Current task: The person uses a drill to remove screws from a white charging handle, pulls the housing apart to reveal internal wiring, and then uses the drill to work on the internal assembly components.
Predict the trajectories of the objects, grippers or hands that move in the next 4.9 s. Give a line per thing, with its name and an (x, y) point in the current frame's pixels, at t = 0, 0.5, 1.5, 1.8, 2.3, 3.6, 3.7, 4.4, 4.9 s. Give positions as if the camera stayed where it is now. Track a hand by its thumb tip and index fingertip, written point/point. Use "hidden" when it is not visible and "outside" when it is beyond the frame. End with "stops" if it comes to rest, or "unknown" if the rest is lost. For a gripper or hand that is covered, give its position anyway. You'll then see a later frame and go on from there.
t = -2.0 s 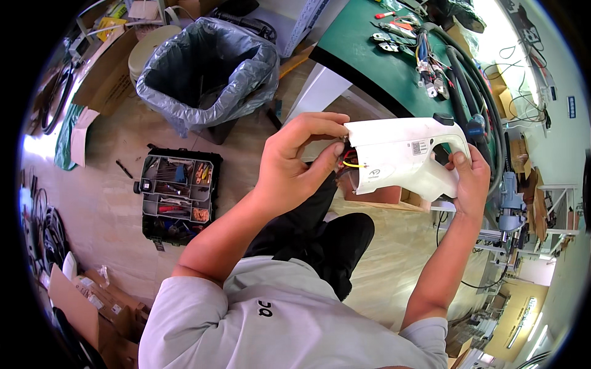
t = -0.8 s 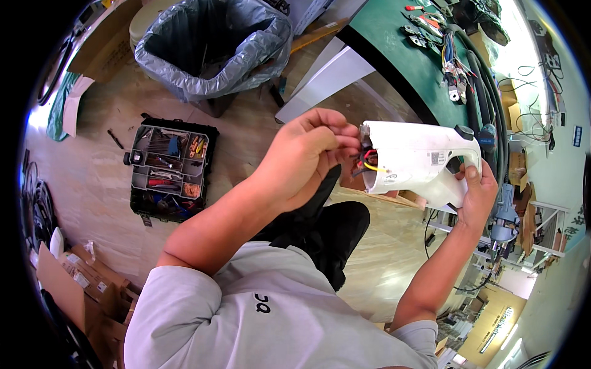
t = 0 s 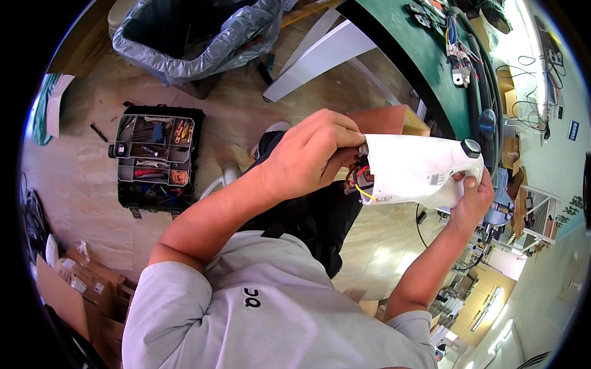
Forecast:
white charging handle: (417, 169) (412, 164) (399, 140) (399, 137) (397, 136) (378, 150) (374, 156) (391, 166) (422, 174)
small silver screw: hidden hidden hidden hidden hidden (388, 24) (394, 26) (430, 46) (430, 46)
left hand: (354, 152)/(358, 136) (340, 134)/(352, 124) (315, 108)/(322, 100) (315, 102)/(323, 99) (315, 103)/(316, 97) (387, 28)/(378, 27) (423, 36)/(415, 30) (357, 191)/(346, 138) (380, 179)/(391, 124)
right hand: (467, 175)/(470, 157) (460, 170)/(465, 155) (453, 152)/(455, 139) (449, 150)/(451, 138) (449, 148)/(452, 137) (426, 155)/(431, 143) (418, 159)/(425, 148) (432, 170)/(442, 156) (469, 172)/(469, 156)

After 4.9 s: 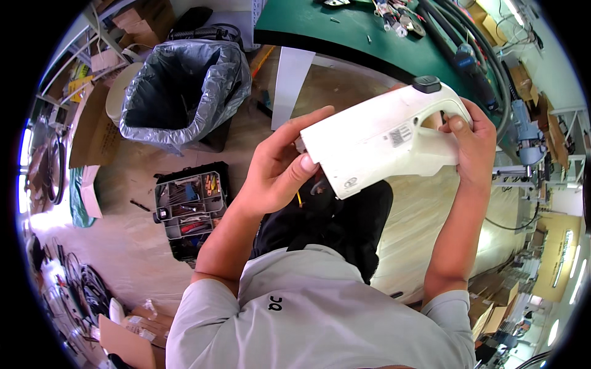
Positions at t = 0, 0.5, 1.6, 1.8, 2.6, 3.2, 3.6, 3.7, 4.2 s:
white charging handle: (388, 140) (408, 134) (488, 123) (522, 139) (540, 161) (371, 152) (368, 157) (367, 160) (373, 164)
left hand: (320, 162)/(324, 110) (338, 150)/(331, 103) (511, 178)/(465, 71) (554, 252)/(540, 84) (550, 283)/(580, 155) (342, 183)/(317, 137) (337, 192)/(312, 142) (335, 196)/(315, 143) (357, 171)/(341, 146)
right hand: (448, 115)/(448, 99) (461, 110)/(456, 95) (517, 118)/(492, 100) (534, 130)/(507, 106) (541, 141)/(515, 115) (429, 114)/(424, 112) (387, 100)/(391, 131) (386, 103)/(392, 133) (396, 90)/(385, 127)

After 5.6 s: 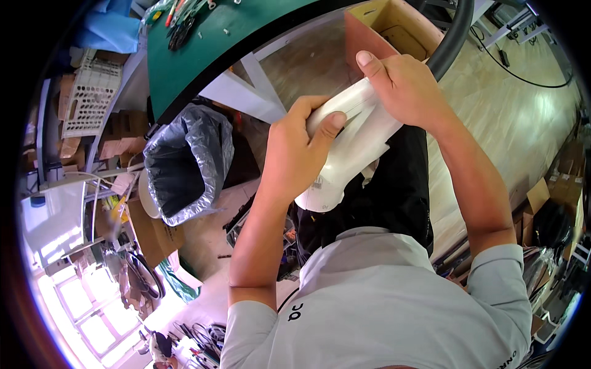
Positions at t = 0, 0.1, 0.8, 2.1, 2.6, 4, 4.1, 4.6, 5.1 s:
white charging handle: (351, 143) (353, 143) (341, 146) (302, 125) (305, 119) (315, 96) (317, 96) (299, 103) (212, 69)
thick black charging cable: (457, 32) (463, 35) (458, 33) (404, 52) (417, 59) outside outside outside outside
left hand: (327, 120)/(312, 105) (337, 116)/(322, 110) (338, 203)/(313, 157) (287, 157)/(277, 130) (294, 146)/(285, 122) (292, 93)/(304, 100) (285, 86)/(306, 91) (274, 76)/(291, 78) (233, 12)/(250, 16)
right hand: (362, 55)/(390, 94) (364, 57)/(389, 96) (375, 54)/(374, 86) (353, 85)/(330, 82) (346, 89)/(333, 79) (345, 86)/(333, 81) (345, 87)/(334, 83) outside outside

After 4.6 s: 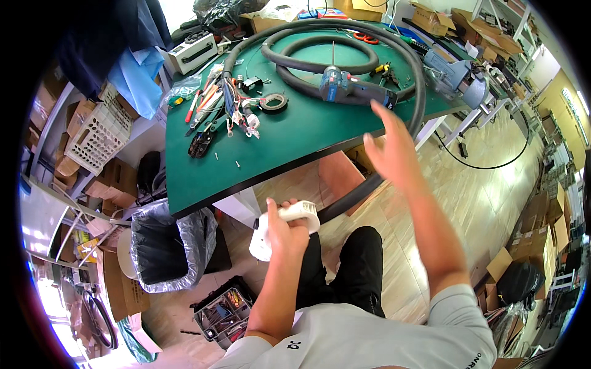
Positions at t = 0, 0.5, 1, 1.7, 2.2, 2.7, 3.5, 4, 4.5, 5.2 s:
white charging handle: (282, 226) (244, 220) (252, 200) (262, 211) (274, 216) (274, 215) (277, 217) (278, 218) (278, 217) (273, 219)
blue cordless drill: (346, 88) (346, 83) (484, 242) (432, 190) (426, 173) (438, 178) (432, 173) (430, 174) (425, 181) (422, 186)
left hand: (266, 201)/(278, 205) (260, 184)/(269, 188) (240, 172)/(247, 178) (234, 192)/(248, 202) (248, 195)/(259, 206) (249, 198)/(259, 209) (255, 199)/(260, 208) (256, 199)/(262, 210) (255, 198)/(261, 211) (248, 198)/(254, 212)
right hand: (368, 137)/(372, 111) (360, 95)/(357, 71) (471, 258)/(461, 204) (436, 212)/(406, 196) (431, 201)/(402, 186) (429, 213)/(416, 211) (427, 206)/(411, 203) (427, 207)/(417, 207) (429, 211)/(409, 207) (422, 212)/(403, 211)

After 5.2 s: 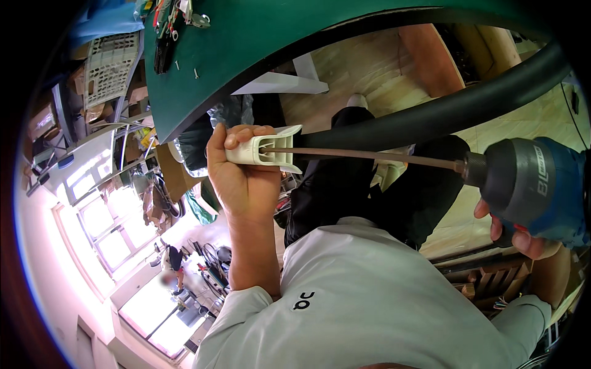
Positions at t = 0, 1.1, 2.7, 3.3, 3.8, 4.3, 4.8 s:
white charging handle: (259, 151) (259, 145) (276, 149) (285, 148) (287, 144) (267, 159) (260, 189)
thick black charging cable: (480, 103) (480, 103) (480, 103) (480, 103) (480, 103) (480, 103) (576, 129)
blue cordless drill: (534, 189) (507, 190) (522, 211) hidden outside outside outside
left hand: (216, 127)/(223, 150) (218, 121)/(222, 145) (235, 122)/(241, 144) (257, 119)/(264, 133) (265, 118)/(278, 118) (240, 127)/(256, 134) (242, 250)/(211, 215)

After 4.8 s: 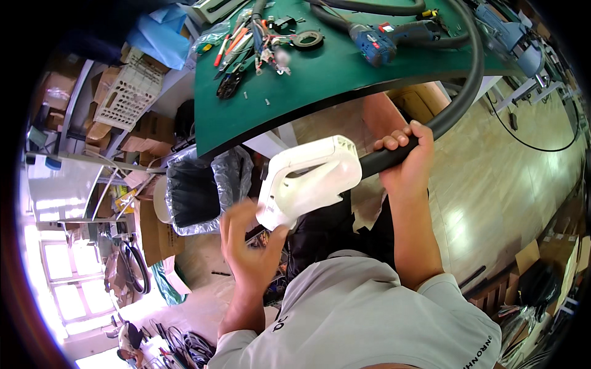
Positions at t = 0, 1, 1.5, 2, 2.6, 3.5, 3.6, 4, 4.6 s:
white charging handle: (307, 181) (340, 27) (356, 44) (359, 54) (358, 59) (330, 75) (330, 73) (337, 79) (316, 73)
thick black charging cable: (466, 97) (533, 80) (530, 84) (529, 85) (527, 84) (520, 106) stops
blue cordless drill: (380, 42) (380, 42) (380, 42) (380, 42) (380, 42) (380, 42) (380, 42) (372, 45) (548, 59)
left hand: (289, 231)/(262, 201) (283, 45)/(280, 31) (322, 46)/(312, 35) (331, 44)/(324, 47) (332, 47)/(325, 49) (328, 48)/(326, 45) (329, 47)/(327, 45) (331, 52)/(328, 50) (314, 52)/(317, 48)
right hand: (414, 122)/(411, 132) (500, 60)/(491, 67) (492, 87)/(481, 87) (490, 98)/(480, 98) (491, 103)/(481, 101) (522, 52)/(530, 32) (509, 38)/(509, 13) (388, 46)/(362, 27) (554, 71)/(524, 29)

